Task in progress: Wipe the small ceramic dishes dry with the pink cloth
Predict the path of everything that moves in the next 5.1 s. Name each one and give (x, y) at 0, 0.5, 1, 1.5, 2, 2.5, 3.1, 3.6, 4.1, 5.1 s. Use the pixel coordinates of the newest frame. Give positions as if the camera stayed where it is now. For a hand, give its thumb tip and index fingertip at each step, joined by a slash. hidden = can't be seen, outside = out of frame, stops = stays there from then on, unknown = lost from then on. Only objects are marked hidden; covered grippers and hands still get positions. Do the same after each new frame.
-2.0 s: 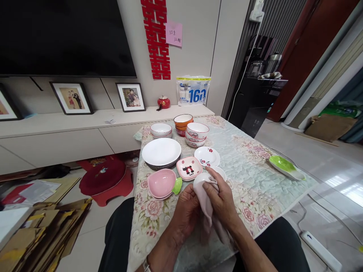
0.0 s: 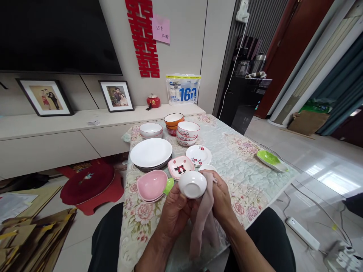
pink cloth: (204, 215) (203, 230) (203, 230) (203, 230) (203, 230) (203, 230) (203, 230) (203, 230) (205, 228) (204, 209)
small white ceramic dish: (192, 184) (191, 181) (215, 182) (269, 151) (266, 156) stops
small white ceramic dish: (208, 169) (208, 169) (208, 169) (208, 169) (208, 169) (208, 169) (205, 172) (180, 187) (173, 184) (174, 187)
left hand: (189, 196)/(188, 183) (188, 189)/(187, 179) (203, 194)/(204, 187) (204, 194)/(204, 190) (204, 194)/(204, 190) (204, 195)/(203, 191) (200, 191)/(201, 188) (178, 180)/(194, 180) (171, 177)/(182, 169) (189, 186)/(191, 172)
right hand: (206, 178)/(199, 174) (196, 209)/(190, 187) (224, 183)/(223, 186) (271, 153)/(269, 156) (268, 159)/(266, 163) (242, 157)/(240, 160) (214, 168)/(210, 167) (202, 173)/(197, 176) (201, 204)/(197, 205) (197, 189)/(187, 194)

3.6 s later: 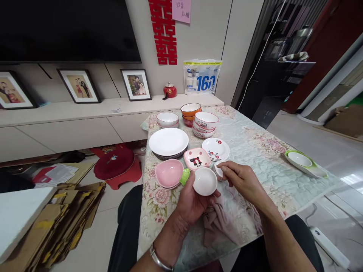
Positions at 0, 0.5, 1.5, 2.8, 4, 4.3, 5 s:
pink cloth: (218, 225) (221, 223) (221, 204) (207, 194) (204, 203) (203, 202) (212, 208)
small white ceramic dish: (205, 181) (199, 177) (203, 181) (202, 183) (202, 202) (202, 202) hidden
left hand: (195, 171)/(212, 174) (189, 168)/(199, 161) (208, 179)/(209, 166) (203, 176)/(205, 165) (205, 198)/(195, 176) (196, 189)/(197, 179) (199, 191)/(196, 178)
right hand: (222, 168)/(215, 170) (218, 199)/(213, 199) (215, 183)/(204, 187) (209, 192)/(201, 180) (202, 203)/(203, 205) (201, 206)/(203, 208) (298, 169)/(296, 165)

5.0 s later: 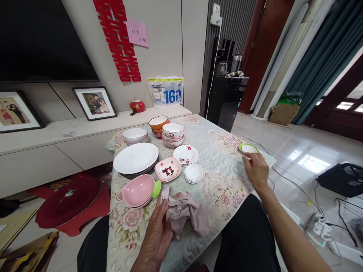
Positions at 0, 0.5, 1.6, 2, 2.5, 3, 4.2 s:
pink cloth: (184, 212) (185, 210) (180, 212) (165, 214) (170, 218) (174, 213) (168, 201)
left hand: (169, 199)/(167, 188) (170, 200)/(167, 188) (170, 197)/(169, 188) (160, 196)/(168, 190) (164, 199)/(168, 188) (167, 199)/(171, 189) (161, 197)/(169, 192)
right hand: (245, 157)/(244, 155) (256, 158)/(256, 159) (185, 212)/(180, 202) (169, 217)/(163, 213) (170, 217)/(166, 217) (179, 213)/(173, 219) (171, 217)/(160, 213)

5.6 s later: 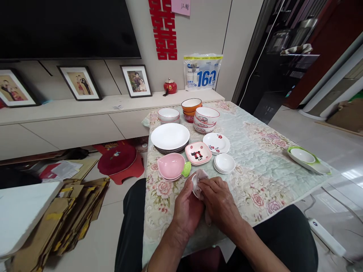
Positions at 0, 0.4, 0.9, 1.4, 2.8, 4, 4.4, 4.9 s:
pink cloth: (202, 186) (206, 196) (207, 206) (208, 208) (206, 193) (215, 209) (214, 208) (221, 218)
small white ceramic dish: (197, 187) (199, 188) (198, 189) hidden (203, 189) (208, 185) (207, 186) (206, 188)
left hand: (192, 178)/(197, 171) (195, 179)/(200, 173) (194, 180)/(198, 173) (196, 180)/(201, 173) (200, 182)/(203, 174) (205, 191)/(208, 183) (203, 191)/(208, 184) (203, 192)/(208, 186)
right hand: (203, 191)/(196, 186) (205, 184)/(197, 184) (204, 195)/(196, 199) (206, 193)/(195, 193) (208, 183)/(201, 173) (215, 185)/(210, 185) (213, 185)/(207, 184) (218, 187)/(210, 177)

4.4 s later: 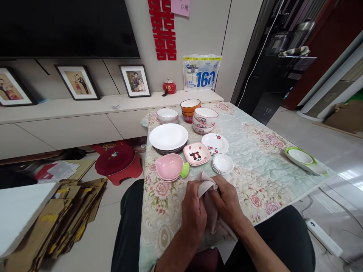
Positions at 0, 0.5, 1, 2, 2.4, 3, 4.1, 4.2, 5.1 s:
pink cloth: (212, 209) (219, 219) (220, 223) (215, 221) (214, 224) (215, 222) stops
small white ceramic dish: (205, 187) (204, 189) (205, 189) (203, 186) (203, 185) stops
right hand: (211, 186)/(205, 185) (216, 188)/(207, 178) (214, 187)/(207, 181) (215, 187)/(208, 184) (213, 187)/(206, 182) (208, 187)/(203, 185) (205, 198)/(199, 192) (205, 197)/(199, 192) (212, 189)/(205, 177)

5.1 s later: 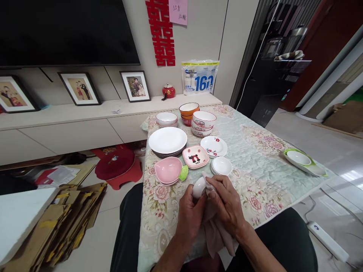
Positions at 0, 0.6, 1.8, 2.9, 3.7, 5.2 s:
small white ceramic dish: (200, 187) (200, 192) (201, 193) (203, 188) (199, 186) (206, 193)
left hand: (208, 193)/(202, 197) (209, 198)/(204, 200) (210, 199)/(205, 198) (208, 196)/(203, 197) (203, 190)/(202, 189) (208, 195)/(207, 198)
right hand: (211, 192)/(204, 180) (208, 192)/(200, 186) (210, 191)/(201, 181) (213, 186)/(211, 185) (207, 191)/(203, 194) (214, 185)/(210, 187)

